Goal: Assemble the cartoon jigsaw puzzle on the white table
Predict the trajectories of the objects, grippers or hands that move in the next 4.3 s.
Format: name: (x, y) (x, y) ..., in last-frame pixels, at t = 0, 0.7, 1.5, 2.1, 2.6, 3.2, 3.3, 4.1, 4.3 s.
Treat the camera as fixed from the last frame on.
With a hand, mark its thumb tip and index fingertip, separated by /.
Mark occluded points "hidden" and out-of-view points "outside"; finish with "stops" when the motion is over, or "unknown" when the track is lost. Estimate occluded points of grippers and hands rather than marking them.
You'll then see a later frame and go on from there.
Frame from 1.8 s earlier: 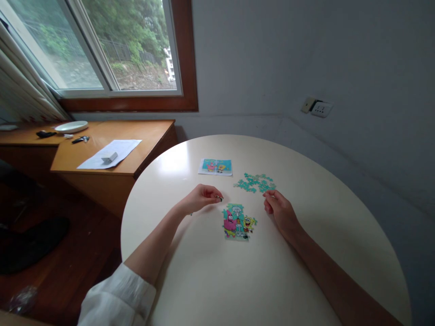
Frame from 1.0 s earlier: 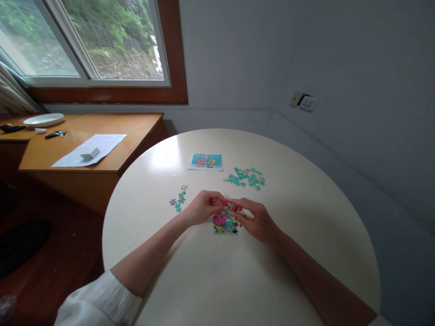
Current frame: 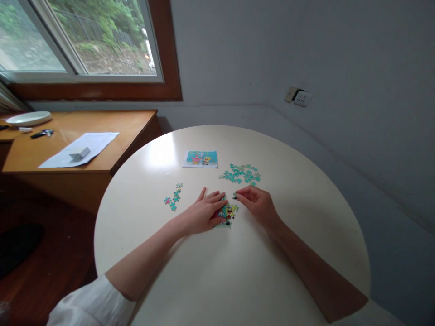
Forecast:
partly assembled cartoon jigsaw puzzle: (223, 212) (219, 203) stops
jigsaw piece with black markings: (235, 196) (231, 202) (226, 209) stops
left hand: (225, 221)/(230, 203) (218, 208)/(225, 197) stops
right hand: (235, 195)/(236, 195) (232, 201)/(228, 197) (228, 209)/(224, 207) (229, 210)/(224, 208) (229, 210)/(224, 208) (230, 210)/(227, 206) (230, 208)/(227, 205) (234, 208)/(227, 210) (232, 209)/(228, 211)

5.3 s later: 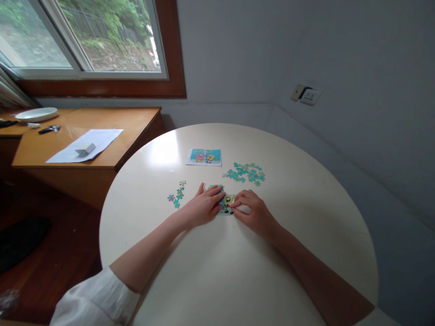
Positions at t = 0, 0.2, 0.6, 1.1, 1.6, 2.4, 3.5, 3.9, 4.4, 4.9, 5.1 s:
turquoise jigsaw piece: (181, 192) (181, 192) (181, 192) (181, 192) (181, 192) (181, 192) (181, 189) (194, 181) (213, 184) (224, 197) (226, 200)
left hand: (219, 206)/(228, 195) (220, 206)/(228, 195) (220, 205)/(230, 197) (206, 187)/(216, 186) (185, 175)/(194, 175) (179, 174)/(181, 175) (182, 191)/(182, 189) (196, 182)/(195, 181) (217, 185)/(212, 184) (230, 198)/(222, 196) (230, 199)/(222, 197)
right hand: (233, 208)/(232, 211) (235, 203)/(234, 206) (241, 196)/(238, 198) (230, 209)/(225, 207) (229, 207)/(225, 207) (229, 211)/(229, 215) (233, 205)/(235, 212) (237, 198)/(241, 206) (237, 199)/(235, 201) (232, 206)/(226, 194) (230, 206)/(225, 196)

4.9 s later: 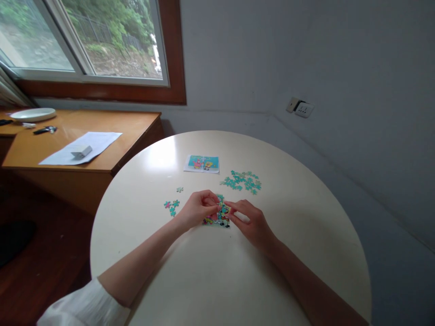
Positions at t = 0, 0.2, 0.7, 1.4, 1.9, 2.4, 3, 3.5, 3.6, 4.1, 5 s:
turquoise jigsaw piece: (221, 206) (223, 208) (224, 209) (232, 207) (228, 211) stops
left hand: (227, 207)/(219, 205) (227, 208)/(219, 205) (227, 208)/(220, 206) (222, 221)/(226, 200) (218, 216)/(221, 200) (218, 216)/(221, 200) unknown
right hand: (228, 214)/(223, 203) (227, 215)/(222, 204) (228, 214)/(223, 206) (235, 207)/(231, 202) (231, 212)/(227, 207) (231, 212)/(227, 209) (230, 213)/(226, 209) (230, 214)/(226, 209) (231, 214)/(225, 209) (231, 212)/(225, 210) (230, 212)/(228, 216)

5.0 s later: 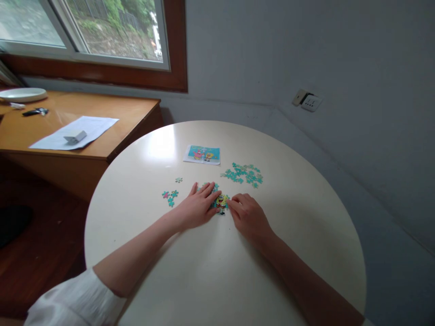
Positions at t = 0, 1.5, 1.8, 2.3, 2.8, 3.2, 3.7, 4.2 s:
pale green patterned jigsaw piece: (179, 180) (179, 180) (179, 180) (179, 180) (179, 180) (179, 180) (177, 179) (178, 171)
left hand: (218, 209)/(221, 193) (214, 204)/(219, 189) (209, 198)/(218, 185) (189, 176)/(197, 171) (162, 165)/(167, 160) (179, 172)/(177, 171) (181, 181)/(180, 178) (179, 171)/(181, 170)
right hand: (230, 205)/(228, 208) (219, 212)/(215, 193) (221, 209)/(221, 186) (212, 216)/(210, 198) (212, 218)/(212, 192) unknown

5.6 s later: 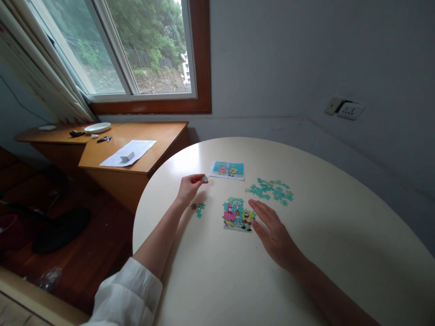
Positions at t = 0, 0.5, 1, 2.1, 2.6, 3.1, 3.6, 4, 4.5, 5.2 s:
right hand: (253, 221)/(247, 201) (254, 221)/(247, 201) (255, 220)/(248, 202) (255, 220)/(248, 202) (255, 220)/(247, 203) (255, 220)/(248, 203) (253, 220)/(249, 214) (257, 219)/(259, 225) (260, 218)/(263, 224) (254, 221)/(261, 229)

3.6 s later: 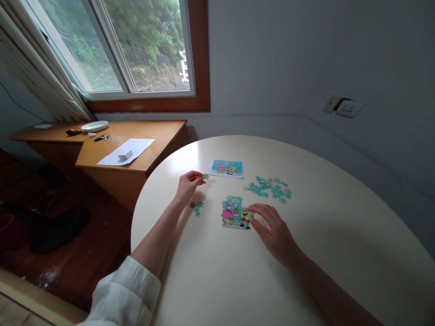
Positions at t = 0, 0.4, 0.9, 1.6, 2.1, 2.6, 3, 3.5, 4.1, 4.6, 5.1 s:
right hand: (252, 218)/(247, 211) (255, 217)/(258, 223) (258, 216)/(261, 222) (252, 219)/(259, 226) (250, 221)/(267, 230) (250, 220)/(268, 232) (247, 225)/(272, 234) (246, 226)/(269, 235) (256, 223)/(261, 230) (253, 220)/(263, 229) (255, 217)/(257, 223)

